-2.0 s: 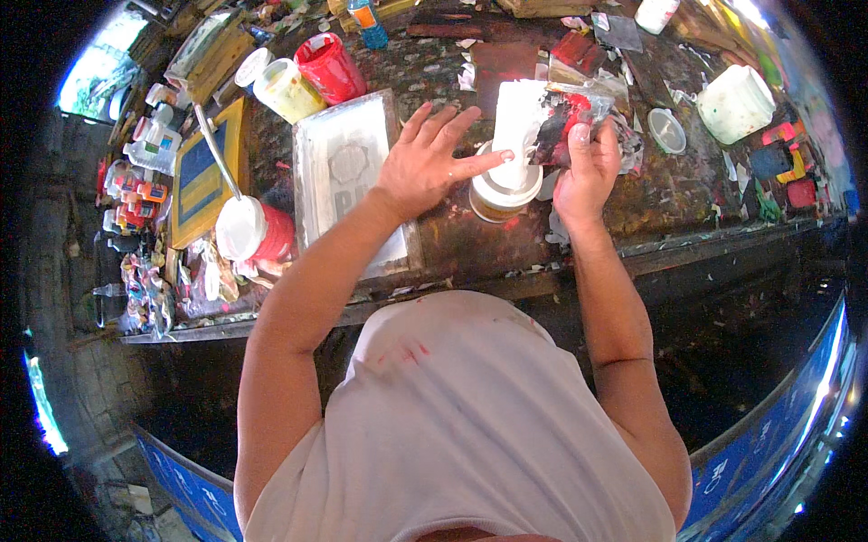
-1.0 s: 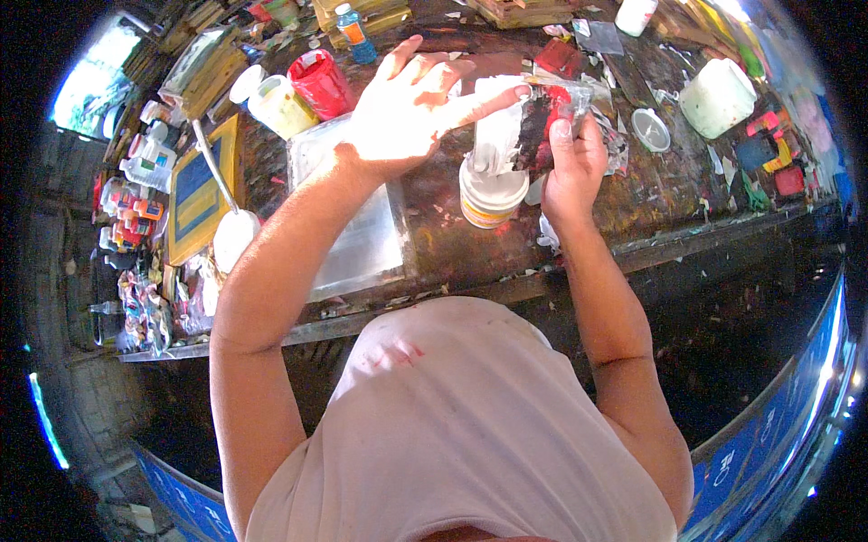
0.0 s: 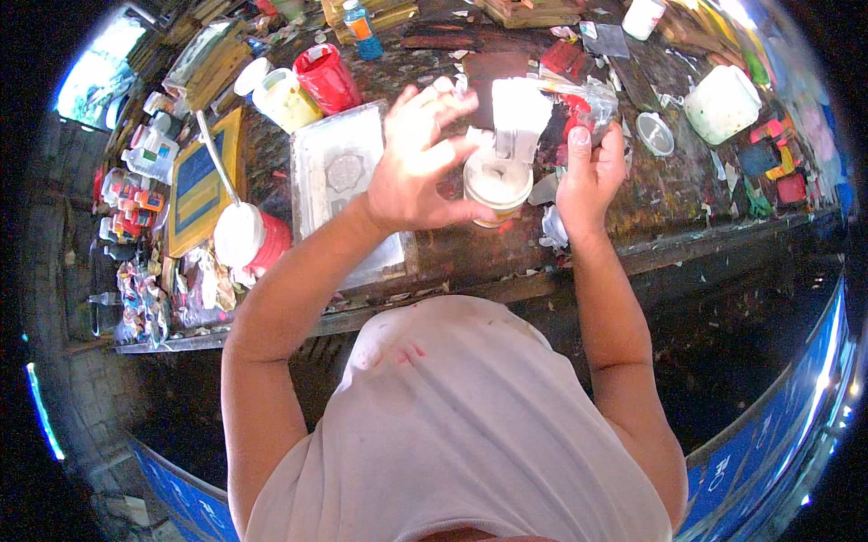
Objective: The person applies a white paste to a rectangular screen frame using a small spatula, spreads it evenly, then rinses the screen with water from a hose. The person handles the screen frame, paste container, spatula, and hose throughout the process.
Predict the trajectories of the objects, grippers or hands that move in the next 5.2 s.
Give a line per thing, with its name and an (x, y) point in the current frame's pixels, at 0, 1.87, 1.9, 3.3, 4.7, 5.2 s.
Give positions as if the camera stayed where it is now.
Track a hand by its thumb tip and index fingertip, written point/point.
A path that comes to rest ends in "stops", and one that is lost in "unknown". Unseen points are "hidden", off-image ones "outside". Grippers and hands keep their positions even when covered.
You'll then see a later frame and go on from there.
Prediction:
paint-stained squeegee: (549, 115) (397, 187) (375, 206) (360, 259) stops
red tub of white paste: (252, 237) (215, 262) (220, 257) (321, 140) (436, 47) (409, 27)
long metal spatula: (218, 159) (218, 159) (218, 159) (489, 256) (612, 200) (598, 170)
left hand: (490, 212)/(488, 140) (291, 249)/(223, 245) (282, 244)/(215, 244) (413, 157)/(359, 92) (438, 115)/(395, 60) (447, 66)/(418, 18)
right hand: (575, 125)/(578, 110) (438, 204)/(434, 176) (410, 219)/(401, 195) (442, 267)/(434, 252) (762, 276)/(747, 251) (706, 243)/(689, 228)

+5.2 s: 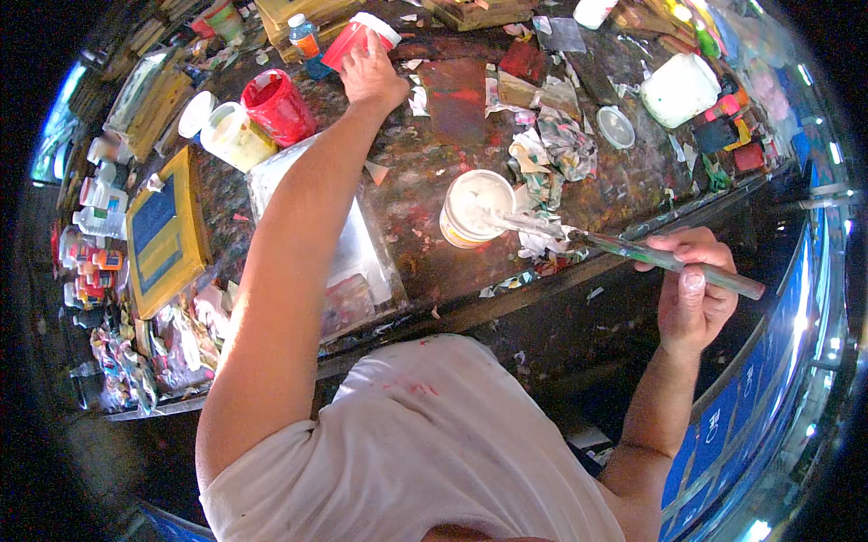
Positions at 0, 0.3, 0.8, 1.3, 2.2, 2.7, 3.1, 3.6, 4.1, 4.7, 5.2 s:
red tub of white paste: (361, 42) (379, 46) (390, 59) (380, 81) stops
long metal spatula: (617, 245) (609, 206) (559, 238) (568, 254) (628, 415) (656, 415) (664, 331) (668, 296) (683, 316) (561, 316) (498, 261)
left hand: (401, 78)/(368, 29) (379, 65)/(353, 17) (415, 85)/(337, 58) (470, 220)/(405, 170) (575, 302)/(567, 218) (465, 244)/(468, 197) (438, 222)/(443, 208) (492, 244)/(521, 189) (451, 216)/(458, 189) (295, 282)/(286, 265) (209, 329)/(175, 334)
right hand: (692, 272)/(675, 253) (662, 235)/(643, 221) (569, 272)/(557, 258) (603, 313)/(546, 265) (782, 421)/(732, 362) (812, 403)/(777, 362) (802, 367)/(758, 309) (824, 336)/(769, 296) (825, 339)/(804, 301) (833, 328)/(797, 311) (842, 343)/(826, 295)

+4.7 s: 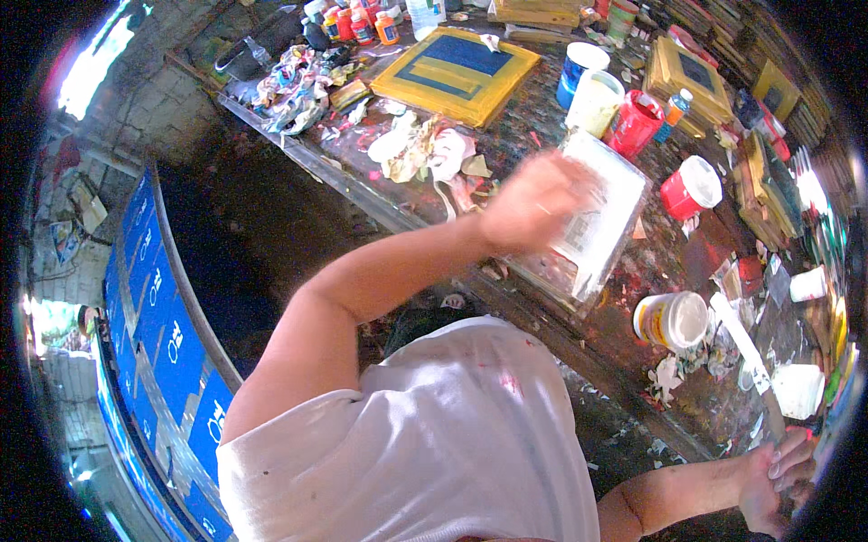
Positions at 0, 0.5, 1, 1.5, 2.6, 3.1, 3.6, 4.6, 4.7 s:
paint-stained squeegee: (548, 271) (548, 271) (548, 271) (548, 271) (551, 266) (390, 203) (243, 175) (195, 154) (194, 149)
long metal spatula: (759, 373) (776, 345) (781, 430) (716, 539) (800, 385) (778, 202) outside (290, 59) (293, 64)
round white jar lid: (388, 145) (393, 142) (619, 187) (696, 328) (690, 315) (690, 315) hidden hidden hidden
white screen frame with P.E. logo: (580, 221) (580, 221) (580, 221) (580, 221) (589, 210) (432, 120) (248, 144) (193, 136) (195, 132)
left hand: (566, 218)/(589, 206) (405, 156)/(373, 125) (586, 243)/(642, 186) (664, 342)/(730, 299) (540, 220)/(537, 161) (369, 169)/(359, 112) (231, 183)/(212, 176) (173, 155)/(165, 156) (174, 149)/(166, 148)

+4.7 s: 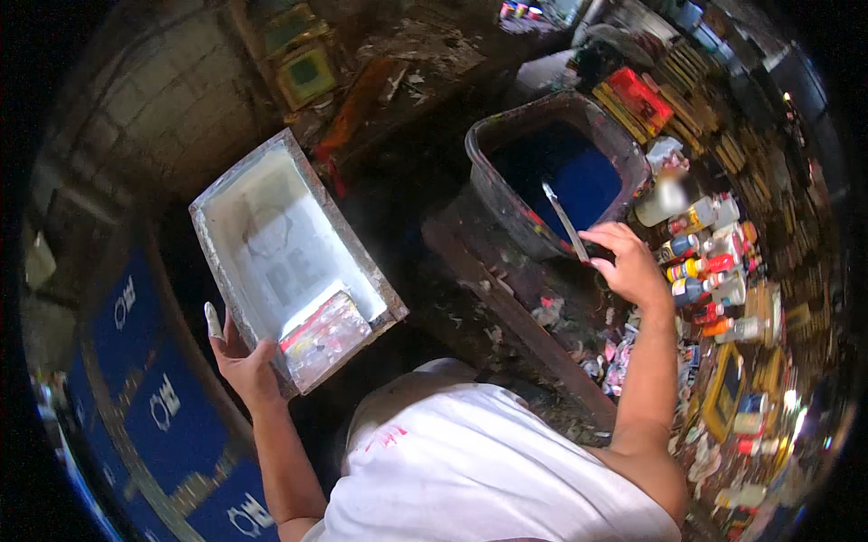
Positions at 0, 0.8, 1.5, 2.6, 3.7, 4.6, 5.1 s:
paint-stained squeegee: (324, 337) (288, 170) (419, 98) (527, 31) (533, 1) outside outside
white screen frame with P.E. logo: (294, 260) (298, 106) (443, 55) (532, 7) outside outside outside
left hand: (266, 340)/(214, 305) (255, 132)/(236, 105) (401, 59)/(389, 41) (516, 7)/outside outside outside outside
right hand: (597, 261)/(587, 236) (566, 107)/(549, 96) (637, 126)/(631, 118) (649, 24)/(641, 19) outside outside outside

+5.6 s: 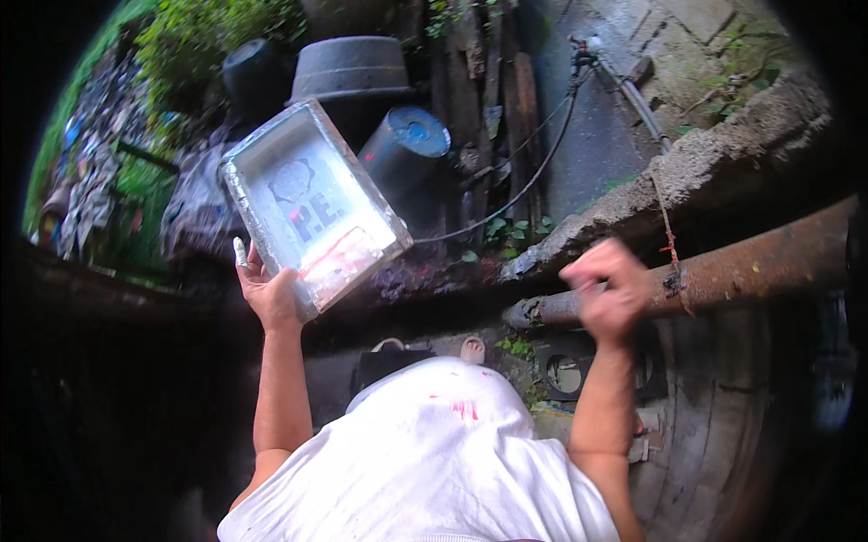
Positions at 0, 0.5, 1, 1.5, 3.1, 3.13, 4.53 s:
paint-stained squeegee: (339, 263) (332, 392) (321, 405) (323, 408) (325, 403) (324, 404) (322, 436)
white screen frame with P.E. logo: (313, 207) (267, 346) (257, 366) (266, 358) (268, 357) (269, 358) (266, 407)
thin water hose: (513, 199) (513, 199) (513, 199) (513, 199) (513, 199) (513, 199) (543, 207)
left hand: (289, 269)/(249, 238) (280, 416)/(225, 415) (279, 430)/(230, 434) (282, 419)/(231, 420) (299, 430)/(249, 431) (299, 430)/(249, 431) (304, 478)/(253, 484)
right hand: (563, 266)/(579, 271) (516, 155)/(505, 143) (693, 73)/(700, 49) unknown

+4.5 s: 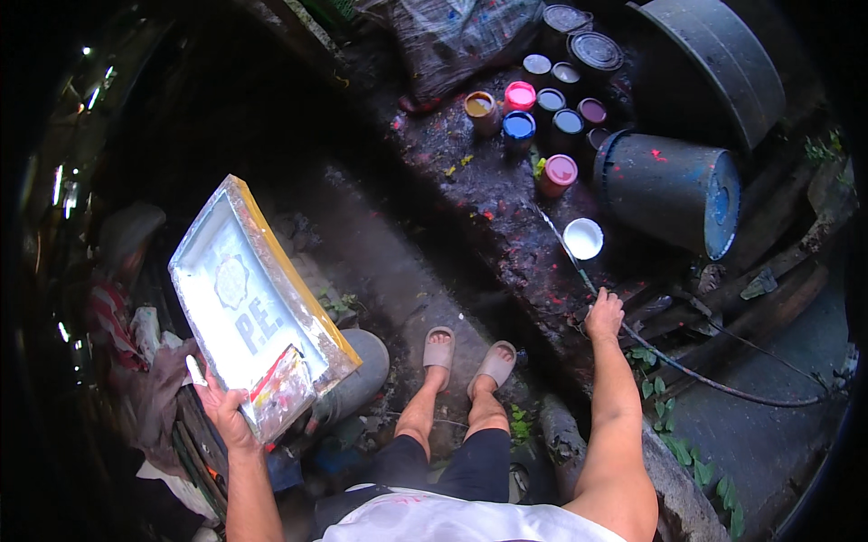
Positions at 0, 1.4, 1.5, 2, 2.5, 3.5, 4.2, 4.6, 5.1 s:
paint-stained squeegee: (279, 388) (406, 231) (451, 191) (551, 150) (567, 146) (567, 146) (567, 146) (572, 150) (526, 87)
white screen frame with P.E. logo: (260, 308) (401, 145) (444, 116) (535, 106) (547, 111) stops
thin water hose: (665, 358) outside outside (697, 339) (675, 329) (657, 317) (662, 305) (665, 313) (667, 302)
left hand: (239, 395)/(199, 352) (373, 194)/(335, 146) (412, 164)/(373, 119) (515, 126)/(475, 93) (521, 129)/(496, 97) (521, 98)/(524, 114) (536, 118)/(531, 124) (562, 171)/(556, 156) (511, 91)/(504, 85)
right hand: (591, 308)/(603, 293) (610, 278)/(615, 229) (592, 273)/(594, 227) (569, 227)/(569, 195) (556, 226)/(553, 199) (548, 208)/(550, 181) (559, 196)/(561, 174) (565, 203)/(568, 184) (566, 193)/(568, 188)

